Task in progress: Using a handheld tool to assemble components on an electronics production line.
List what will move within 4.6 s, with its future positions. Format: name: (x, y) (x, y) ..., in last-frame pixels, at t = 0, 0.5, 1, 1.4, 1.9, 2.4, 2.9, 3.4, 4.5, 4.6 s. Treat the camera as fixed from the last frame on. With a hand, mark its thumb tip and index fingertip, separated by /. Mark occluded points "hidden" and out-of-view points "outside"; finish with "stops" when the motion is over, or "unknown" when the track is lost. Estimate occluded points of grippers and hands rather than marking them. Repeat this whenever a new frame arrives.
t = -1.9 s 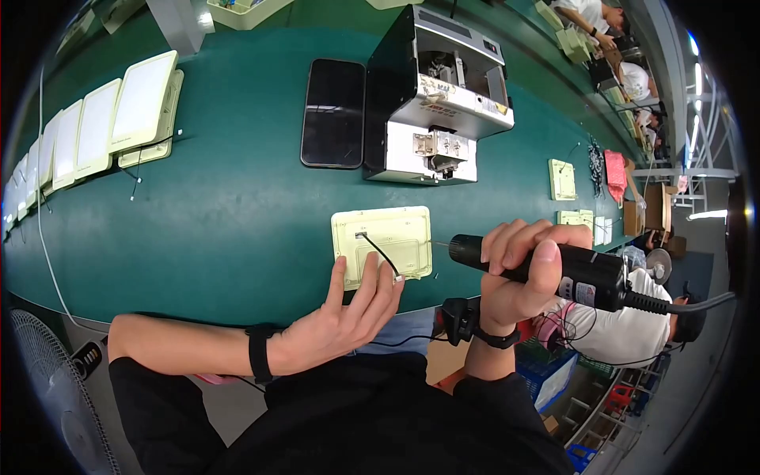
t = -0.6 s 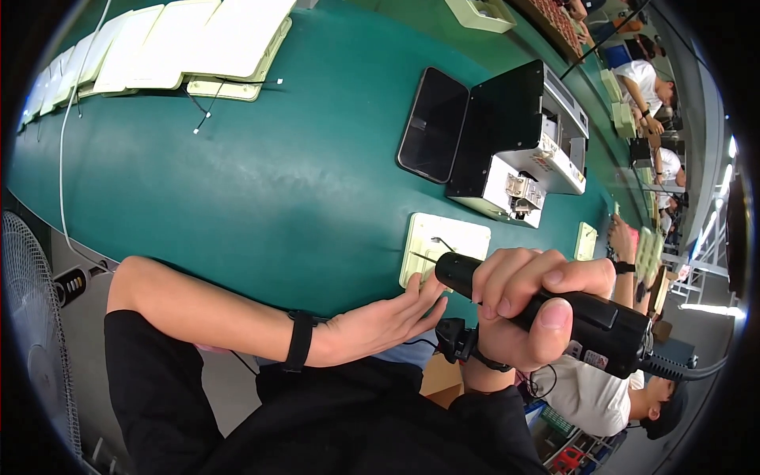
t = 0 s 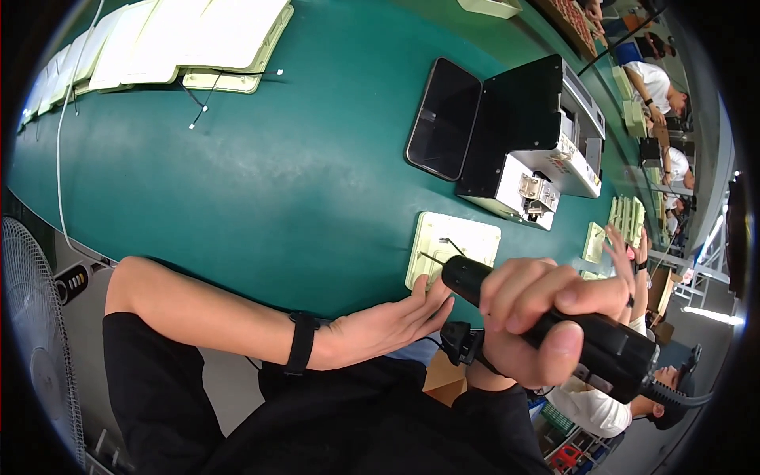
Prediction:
black electric screwdriver: (558, 327) (670, 343) (667, 381) (672, 383) (696, 312) (616, 390) (581, 373) (573, 378) (618, 465) (618, 459)
pale yellow plastic panel with wire: (454, 253) (454, 257) (464, 257) (464, 257) (464, 257) (465, 258) (464, 259) (456, 255) (467, 292) (468, 291)
left hand: (406, 326)/(444, 300) (421, 331)/(460, 305) (501, 333)/(509, 325) (518, 338)/(518, 335) (655, 174)/(661, 163) (448, 297)/(482, 265) (436, 298)/(474, 256) (422, 299)/(462, 247) (400, 368)/(455, 314) (396, 366)/(458, 315)

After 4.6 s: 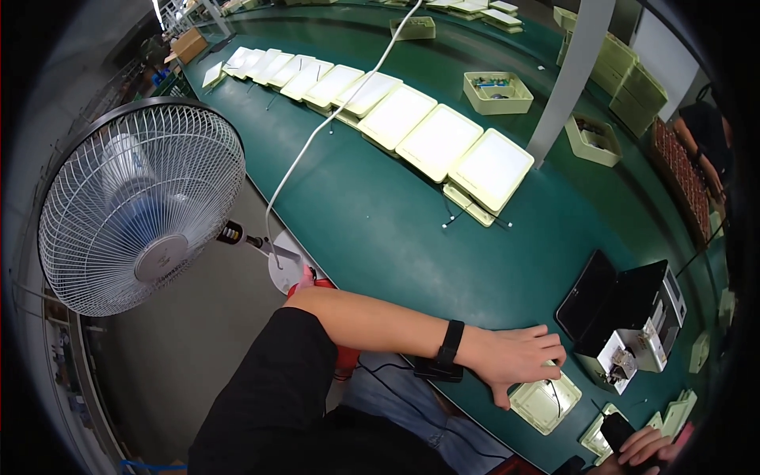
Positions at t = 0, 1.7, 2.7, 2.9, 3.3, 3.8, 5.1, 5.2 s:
black electric screwdriver: (627, 439) (620, 459) (617, 463) (618, 464) (615, 469) (655, 423) (628, 419) (620, 426)
pale yellow plastic panel with wire: (545, 398) (541, 401) (540, 401) (540, 401) (539, 404) (537, 378) stops
left hand: (503, 402)/(552, 374) (502, 406)/(554, 381) (501, 408)/(553, 383) (501, 409)/(553, 383) (501, 411)/(551, 386) (528, 384)/(571, 356) (527, 376)/(566, 353) (527, 376)/(566, 353)

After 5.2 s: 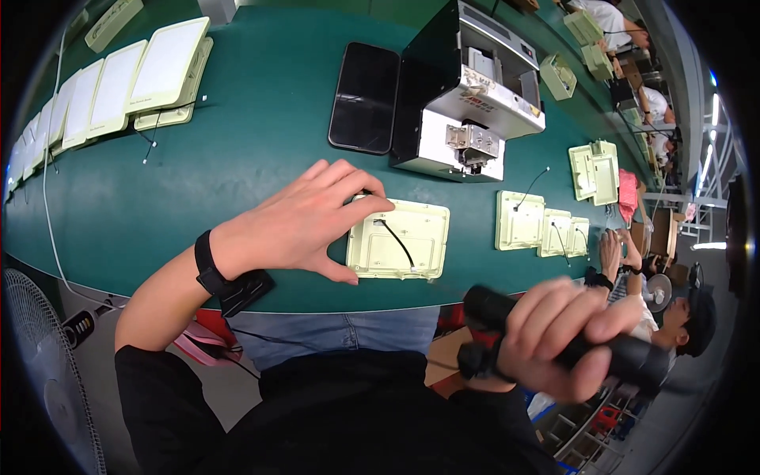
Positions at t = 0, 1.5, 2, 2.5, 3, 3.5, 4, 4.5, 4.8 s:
black electric screwdriver: (568, 338) (552, 328) (418, 387) (417, 366) (479, 440) (632, 402) (684, 374) (642, 215) (557, 286)
pale yellow plastic panel with wire: (399, 239) (400, 241) (400, 244) (398, 240) (403, 246) (233, 230) (188, 229) stops
pale yellow plastic panel with wire: (520, 221) (520, 221) (520, 221) (520, 221) (520, 221) (520, 221) (493, 231) (406, 258) (404, 256)
left hand: (350, 274)/(387, 208) (330, 281)/(361, 219) (322, 286)/(349, 224) (322, 280)/(349, 220) (340, 310)/(375, 246) (268, 377)/(211, 346) (495, 334)/(532, 287) (391, 321)/(409, 294) (380, 305)/(393, 282)
right hand: (598, 357)/(605, 318) (616, 328)/(606, 295) (418, 420)/(440, 373) (421, 401)/(442, 358) (446, 439)/(470, 396) (656, 417)/(660, 382) unknown

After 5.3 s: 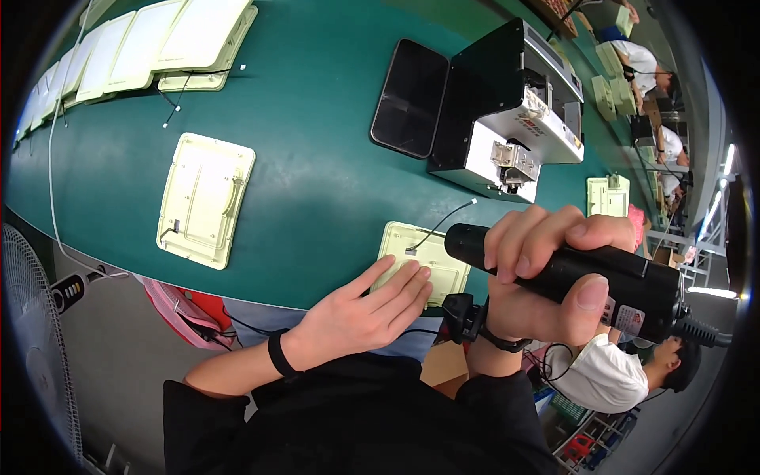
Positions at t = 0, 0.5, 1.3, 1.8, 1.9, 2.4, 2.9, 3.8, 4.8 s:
black electric screwdriver: (570, 273) (583, 305) (633, 287) (599, 263) (598, 267) (666, 244) (672, 247) (614, 313) (631, 365)
pale yellow plastic panel with wire: (422, 264) (425, 260) (410, 246) (411, 245) (411, 247) (409, 250) (406, 248) (408, 245) (426, 242)
left hand: (407, 305)/(421, 285) (405, 315)/(421, 295) (399, 314)/(428, 280) (403, 300)/(428, 271) (404, 302)/(425, 276) (393, 327)/(432, 286) (402, 327)/(442, 282) (418, 301)/(442, 275) (395, 325)/(430, 307)
right hand: (602, 292)/(581, 225) (629, 325)/(608, 250) (656, 286)/(645, 236) (620, 254)/(602, 220) (618, 255)/(601, 221) (699, 222)/(681, 188) (705, 235)/(687, 196) (629, 307)/(620, 277) (685, 375)/(684, 313)

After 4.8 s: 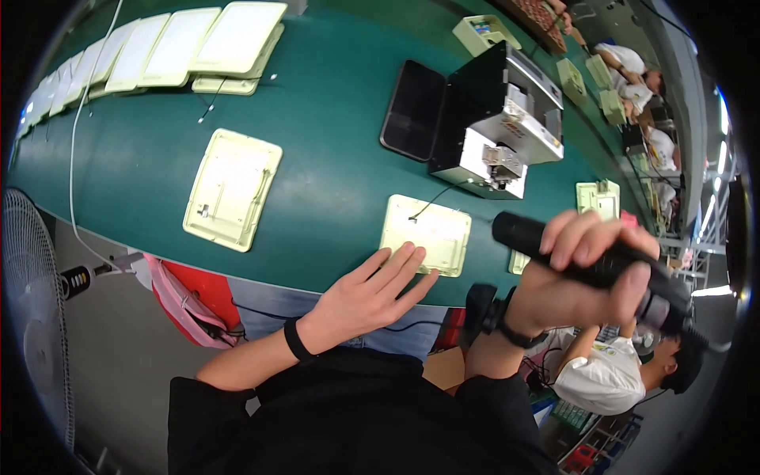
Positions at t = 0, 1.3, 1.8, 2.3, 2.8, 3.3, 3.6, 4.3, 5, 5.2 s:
black electric screwdriver: (590, 264) (621, 192) (563, 304) (545, 285) (614, 270) (551, 280) (478, 319) (532, 339) (665, 437) (652, 431)
pale yellow plastic panel with wire: (425, 235) (410, 250) (404, 231) (406, 231) (405, 229) (403, 232) (403, 233) (414, 229) (336, 234) (205, 194)
left hand: (402, 286)/(431, 268) (400, 294)/(422, 244) (399, 269)/(406, 209) (395, 268)/(408, 208) (393, 274)/(407, 209) (377, 278)/(381, 213) (372, 281)/(375, 215) (390, 281)/(399, 207) (407, 374)/(374, 356) (194, 376)/(223, 374)
right hand: (642, 262)/(625, 220) (659, 182)/(638, 157) (592, 328)/(584, 284) (554, 298)/(549, 261) (653, 282)/(645, 243) (613, 295)/(596, 255) (500, 365)/(507, 293) (476, 370)/(500, 311) unknown

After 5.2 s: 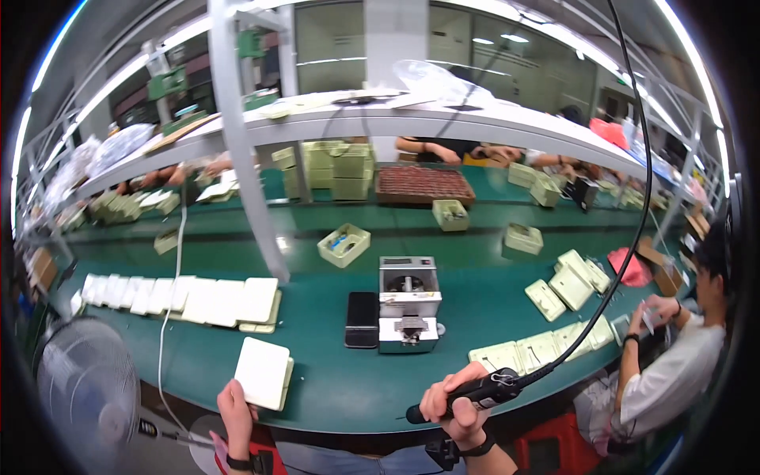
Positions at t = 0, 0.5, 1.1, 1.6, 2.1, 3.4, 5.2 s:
black electric screwdriver: (465, 398) (440, 407) (538, 391) (514, 389) (367, 283) (382, 315) (348, 319)
pale yellow plastic panel with wire: (261, 373) (265, 363) (222, 351) stops
pale yellow plastic panel with wire: (495, 360) (495, 360) (495, 360) (433, 378) (406, 388) (411, 389) (413, 385)
left hand: (246, 380)/(255, 391) (273, 385)/(252, 360) (419, 384)/(420, 353) (442, 401)/(448, 371) (368, 388)/(371, 374) (373, 383)/(375, 369) (362, 388)/(365, 372)
right hand: (464, 406)/(456, 385) (449, 404)/(444, 390) (520, 401)/(516, 388) (506, 406)/(500, 388) (362, 274)/(369, 270) (381, 309)/(386, 306) (347, 309)/(352, 305)

